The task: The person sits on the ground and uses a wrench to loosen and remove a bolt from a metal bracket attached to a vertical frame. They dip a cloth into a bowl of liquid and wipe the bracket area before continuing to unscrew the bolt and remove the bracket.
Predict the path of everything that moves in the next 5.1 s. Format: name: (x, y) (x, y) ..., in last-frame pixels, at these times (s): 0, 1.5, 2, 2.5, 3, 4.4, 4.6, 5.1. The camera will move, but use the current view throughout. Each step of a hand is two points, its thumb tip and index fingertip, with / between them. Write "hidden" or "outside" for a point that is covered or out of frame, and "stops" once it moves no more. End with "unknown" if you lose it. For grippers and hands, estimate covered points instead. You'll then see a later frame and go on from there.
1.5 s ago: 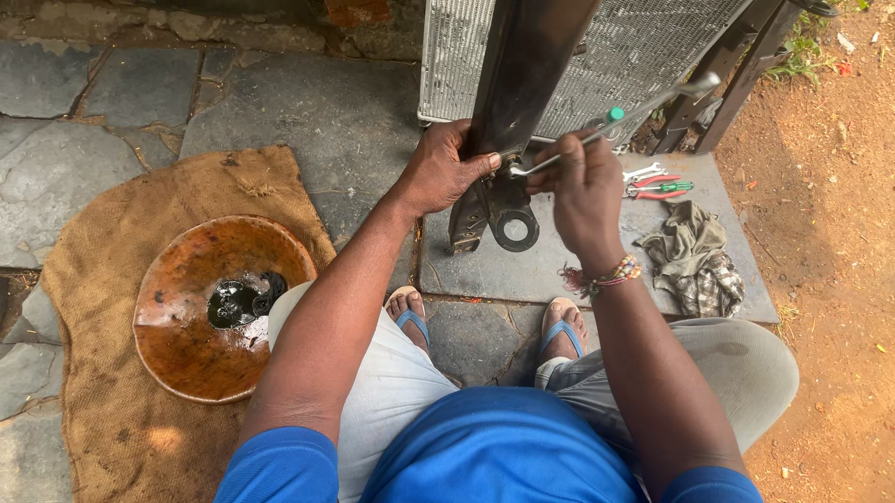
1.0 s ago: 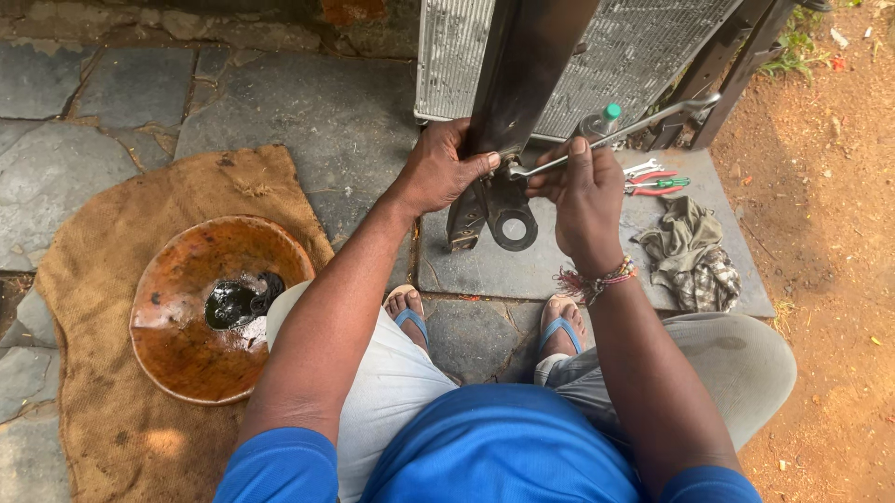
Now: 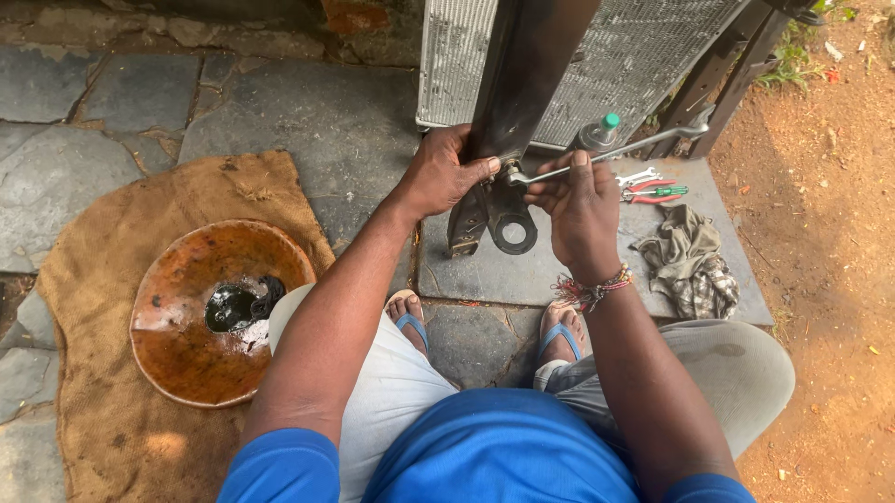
long silver ring wrench: (613, 152) (533, 126) (612, 145) (516, 142) (613, 144) (577, 116) (563, 121) (610, 147)
right hand: (583, 153)/(564, 161) (521, 159)/(528, 157) (586, 145)/(567, 156) (509, 163)/(522, 164) (585, 142)/(565, 152) (536, 140)/(536, 156) (528, 148)/(531, 157) (587, 146)/(568, 157)

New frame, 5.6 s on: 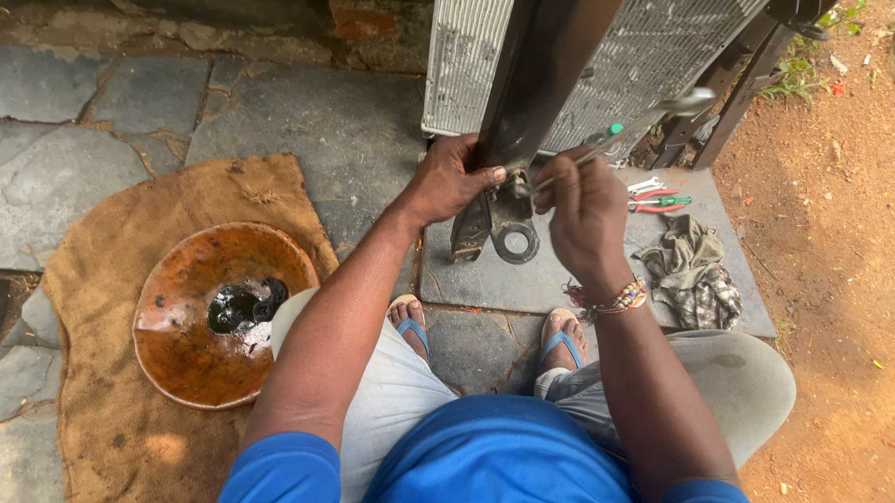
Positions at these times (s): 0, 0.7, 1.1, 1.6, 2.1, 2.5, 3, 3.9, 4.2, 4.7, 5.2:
long silver ring wrench: (610, 140) (576, 130) (619, 158) (593, 135) (612, 166) (569, 132) (616, 162) (621, 162) (609, 172) (619, 146) (615, 164)
right hand: (553, 162)/(546, 176) (537, 160)/(538, 173) (587, 161)/(570, 169) (549, 159)/(544, 175) (590, 164)/(574, 172) (535, 163)/(536, 174) (588, 164)/(570, 172) (594, 163)/(576, 171) (590, 165)/(572, 172) (572, 154)/(563, 167) (590, 160)/(573, 170)

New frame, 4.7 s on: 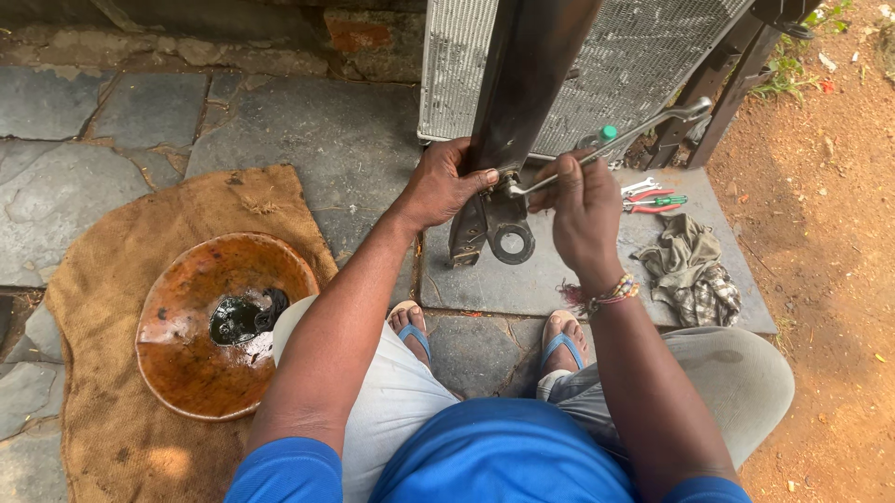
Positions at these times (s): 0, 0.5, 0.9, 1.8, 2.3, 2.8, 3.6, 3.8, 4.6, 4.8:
long silver ring wrench: (608, 147) (606, 165) (528, 153) (545, 185) (557, 165) (543, 160) stops
dark metal frame beam with ring bracket: (519, 98) (521, 96) (519, 97) (504, 89) (538, 93) (512, 98) (516, 98) stops
small metal nut: (512, 187) (514, 186) (525, 183) (554, 176) (554, 176) (548, 187) (546, 191) (548, 190) (542, 191) (541, 191)
left hand: (498, 175)/(499, 151) (500, 176)/(502, 155) (499, 176)/(501, 152) (494, 155)/(480, 122) (516, 161)/(515, 140) (521, 198)/(532, 188) (526, 200)/(528, 194) (528, 200)/(535, 193) (524, 198)/(528, 190) (527, 203)/(525, 191)
right hand: (563, 156)/(555, 169) (582, 162)/(565, 172) (516, 183)/(521, 180) (524, 196)/(517, 193) (549, 167)/(537, 152) (534, 171)/(519, 158) stops

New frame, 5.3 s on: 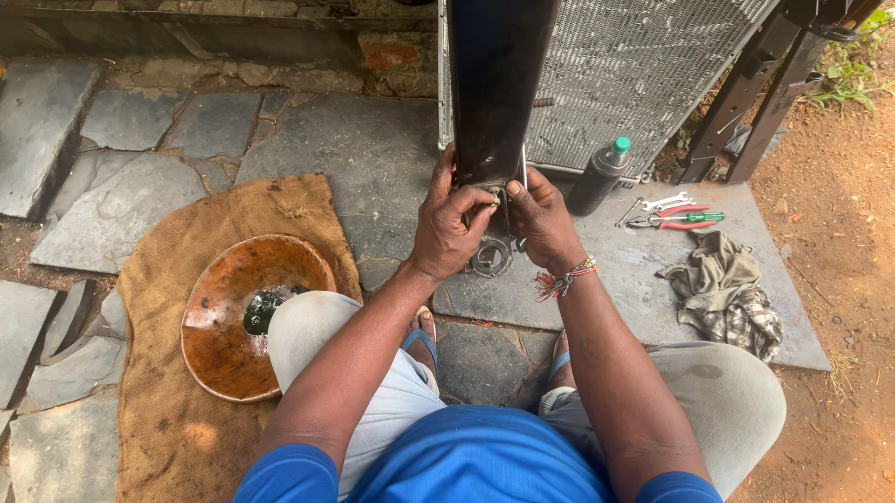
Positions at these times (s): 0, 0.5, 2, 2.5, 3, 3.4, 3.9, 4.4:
long silver ring wrench: (524, 173) (523, 174) (564, 170) (545, 187) (526, 204) (511, 218) (611, 163) (575, 173)
dark metal frame beam with ring bracket: (494, 105) (491, 107) (536, 150) (518, 152) (499, 154) (481, 155) (512, 129) (499, 121)
left hand: (495, 210)/(491, 203) (503, 210)/(499, 206) (264, 266)/(261, 268) (261, 306)/(254, 299) (246, 261)/(239, 256) (463, 200)/(461, 159) (507, 178)/(506, 171) (495, 169)/(497, 171)
right hand: (511, 184)/(501, 173) (511, 185)/(500, 175) (558, 185)/(568, 182) unknown

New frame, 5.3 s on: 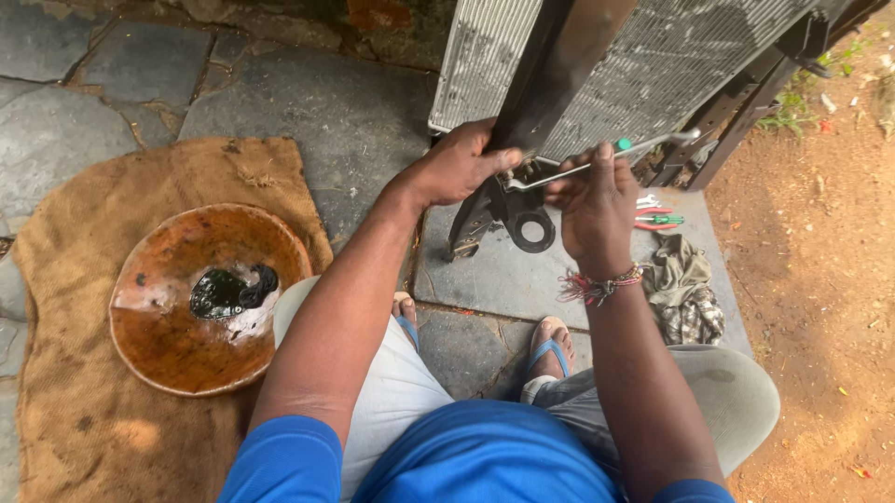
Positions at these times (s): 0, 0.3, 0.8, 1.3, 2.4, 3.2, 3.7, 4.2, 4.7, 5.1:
long silver ring wrench: (604, 159) (603, 149) (608, 136) (579, 119) (594, 132) (612, 149) (502, 174) (599, 152) (592, 137) (604, 154)
left hand: (521, 156)/(526, 142) (499, 169)/(515, 141) (501, 166)/(517, 130) (510, 169)/(516, 148) (503, 170)/(518, 134) (503, 175)/(522, 135) (508, 170)/(520, 145) (506, 178)/(524, 142) (513, 177)/(519, 152) (502, 180)/(521, 144)
right hand: (611, 147)/(589, 159) (598, 133)/(579, 147) (593, 133)/(574, 149) (547, 138)/(545, 145) (573, 125)/(560, 139) (619, 138)/(595, 153) (515, 168)/(517, 169) (612, 134)/(586, 149) (562, 144)/(550, 158) (618, 139)/(593, 155)

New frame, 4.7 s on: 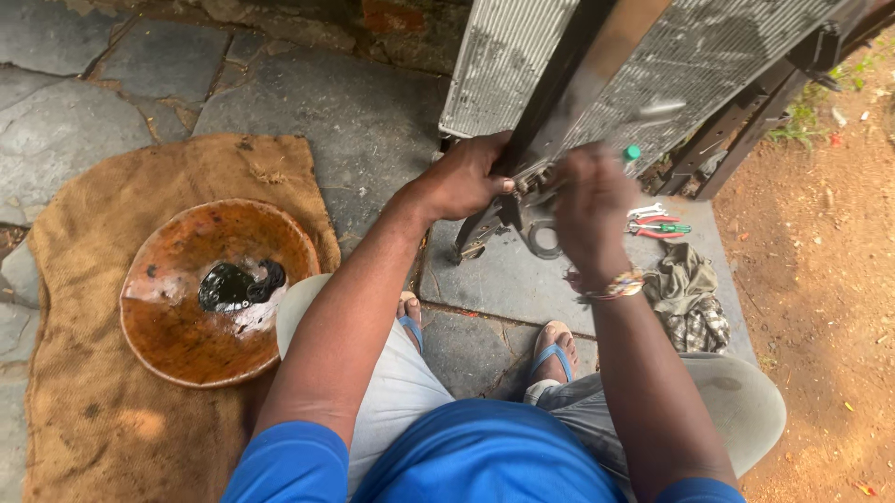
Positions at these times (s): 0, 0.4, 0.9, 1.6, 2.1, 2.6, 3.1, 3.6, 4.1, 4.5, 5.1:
long silver ring wrench: (601, 142) (613, 160) (545, 169) (611, 166) (576, 140) (610, 162) (622, 143) (606, 163) (590, 140) (633, 160) (588, 136)
right hand: (572, 149)/(560, 162) (626, 145)/(601, 161) (548, 168)/(544, 176) (627, 151)/(602, 166) (568, 145)/(554, 163) (623, 144)/(596, 158) (591, 147)/(573, 165) (623, 149)/(598, 163) (569, 149)/(559, 165) (637, 150)/(608, 166) (571, 151)/(559, 165)

